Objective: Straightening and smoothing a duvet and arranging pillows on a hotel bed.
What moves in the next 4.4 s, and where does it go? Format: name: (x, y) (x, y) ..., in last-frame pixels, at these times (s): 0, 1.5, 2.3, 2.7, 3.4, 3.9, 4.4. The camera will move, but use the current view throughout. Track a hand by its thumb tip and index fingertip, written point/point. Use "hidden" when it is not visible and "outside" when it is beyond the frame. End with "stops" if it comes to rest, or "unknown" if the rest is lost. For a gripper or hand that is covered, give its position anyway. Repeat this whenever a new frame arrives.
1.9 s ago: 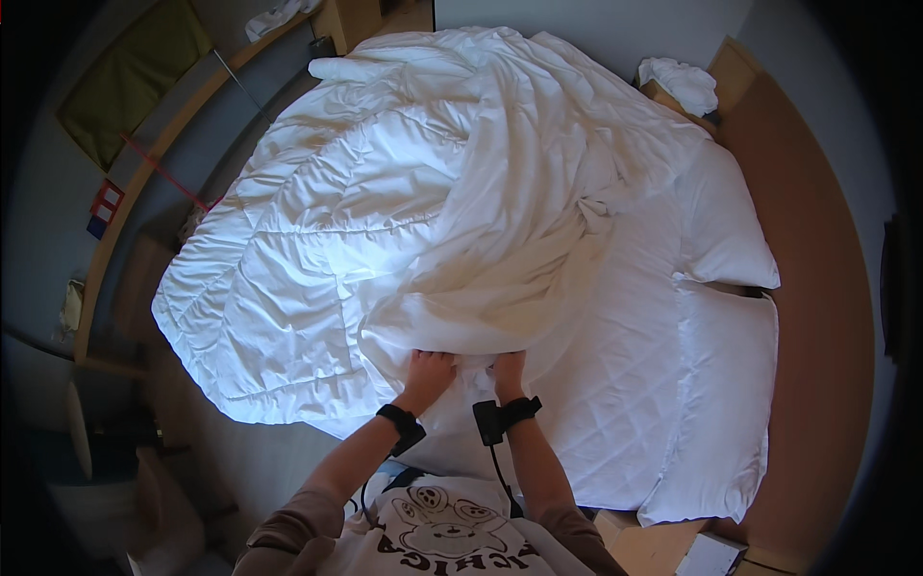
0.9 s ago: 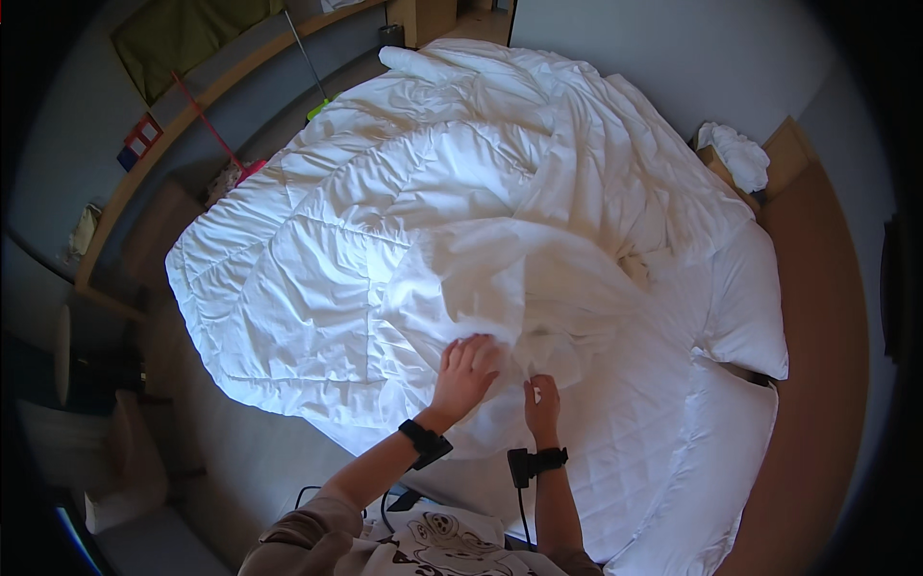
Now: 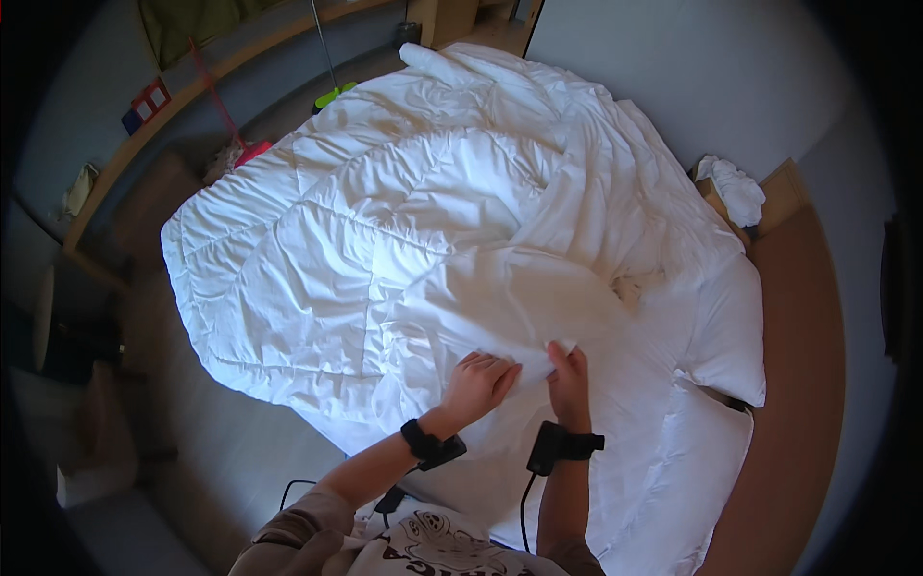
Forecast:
thin white duvet cover: (548, 266) (549, 276) (561, 284) (569, 286) (570, 285) (566, 282) (561, 276)
left hand: (520, 385)/(507, 392) (481, 360)/(468, 357) (471, 374)/(461, 340) (473, 348)/(463, 331) (469, 365)/(463, 360) (461, 373)/(462, 347) (455, 363)/(457, 359)
right hand: (550, 349)/(541, 344) (506, 377)/(524, 364) (504, 380)/(507, 380) (491, 382)/(499, 378) (507, 384)/(496, 372) (483, 382)/(484, 373) (470, 386)/(463, 388)

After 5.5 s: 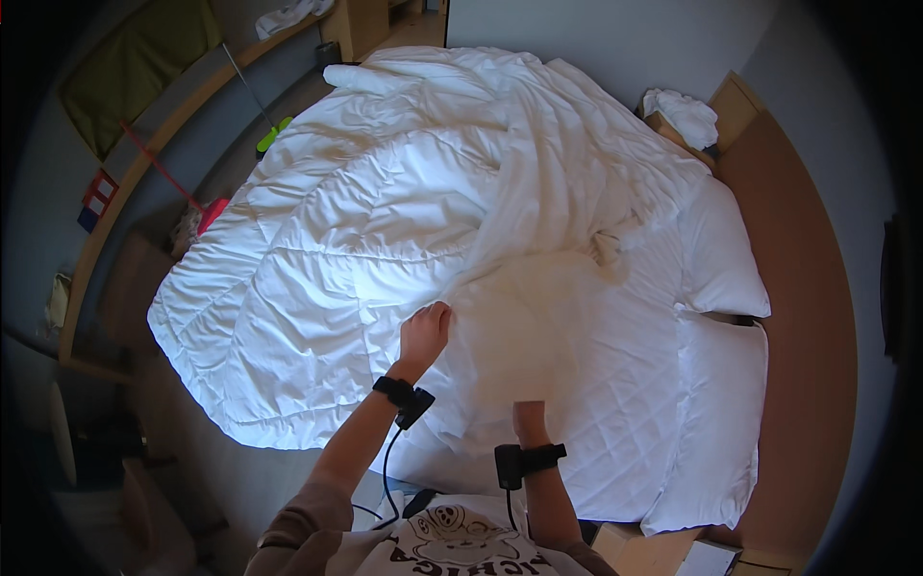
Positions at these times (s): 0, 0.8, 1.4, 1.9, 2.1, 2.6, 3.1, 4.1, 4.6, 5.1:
thin white duvet cover: (534, 259) (537, 259) (542, 254) (551, 253) (567, 263) (607, 282) (561, 271) (529, 266) (533, 262) (535, 283)
left hand: (451, 318)/(448, 316) (472, 359)/(473, 354) (469, 350)/(464, 338) (478, 369)/(482, 354) (513, 409)/(524, 395) (533, 440)/(553, 426) (475, 420)/(475, 403) (391, 308)/(397, 271) (395, 376)/(385, 355) (441, 381)/(441, 375)
right hand: (518, 375)/(517, 361) (509, 378)/(505, 370) (491, 358)/(488, 356) (515, 366)/(504, 369) (566, 391)/(543, 399) (565, 403)/(559, 406) (536, 441)/(535, 442) (624, 386)/(626, 375) (596, 425)/(596, 415) (516, 484)/(525, 475)

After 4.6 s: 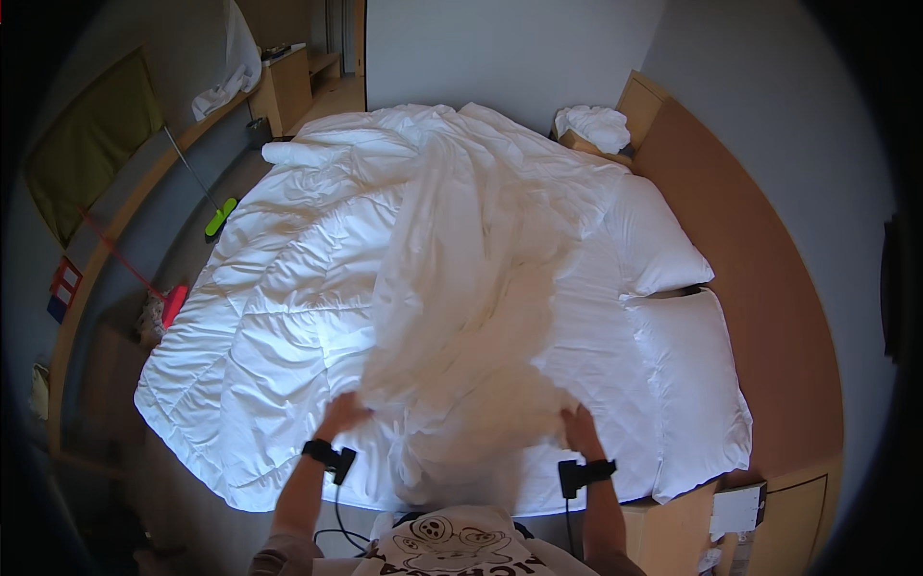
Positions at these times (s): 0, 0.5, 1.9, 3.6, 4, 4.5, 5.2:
thin white duvet cover: (469, 288) (477, 308) (544, 335) (543, 338) (536, 343) (524, 353) (534, 366)
left hand: (374, 415)/(360, 399) (415, 406)/(414, 401) (499, 518)/(492, 515) (568, 478)/(566, 476) (547, 498)/(539, 496) (533, 493)/(525, 492) (550, 495)/(543, 491)
right hand: (564, 411)/(562, 403) (512, 488)/(518, 478) (577, 502)/(582, 495) (585, 488)/(575, 486) (544, 510)/(538, 508) (523, 519)/(516, 515) (533, 505)/(527, 505)

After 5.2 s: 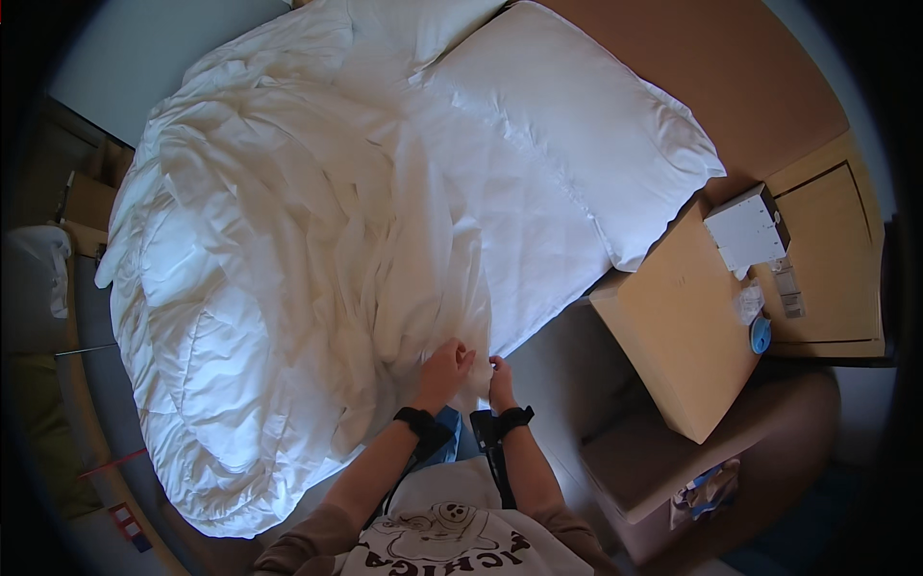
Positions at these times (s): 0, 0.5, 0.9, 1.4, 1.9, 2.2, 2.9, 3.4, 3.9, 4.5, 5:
thin white duvet cover: (346, 230) (340, 223) (344, 223) (359, 209) (333, 206) (305, 208) (297, 232) (296, 231) (290, 241) (312, 241) (300, 240)
left hand: (467, 354)/(458, 353) (457, 317)/(451, 319) (456, 339)/(452, 337) (482, 352)/(473, 337) (478, 408)/(476, 391) (464, 430)/(458, 412) (422, 336)/(418, 333) (372, 330)/(373, 336) (407, 366)/(404, 364) (445, 376)/(421, 366) (438, 390)/(426, 381)
right hand: (482, 359)/(479, 361) (483, 343)/(482, 343) (490, 343)/(487, 346) (490, 348)/(483, 355) (493, 343)/(481, 355) (469, 342)/(476, 349) (444, 380)/(445, 354) (444, 363)/(435, 353) (439, 357)/(432, 353) (451, 361)/(445, 362) (451, 358)/(456, 361)

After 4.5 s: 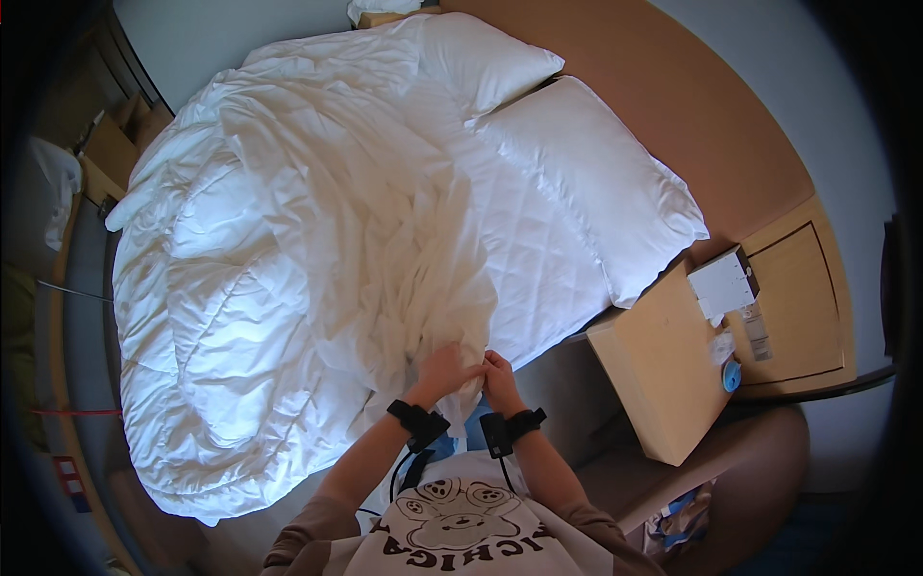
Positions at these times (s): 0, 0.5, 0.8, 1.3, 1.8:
thin white duvet cover: (382, 230) (373, 226) (373, 217) (365, 211) (355, 217)
left hand: (481, 362)/(456, 355) (476, 371)/(463, 366) (473, 372)/(464, 371) (428, 294)/(416, 303) (439, 324)/(425, 327)
right hand: (481, 355)/(474, 356) (482, 351)/(483, 358) (468, 349)/(480, 345) (467, 344)/(481, 336) (441, 366)/(448, 350)

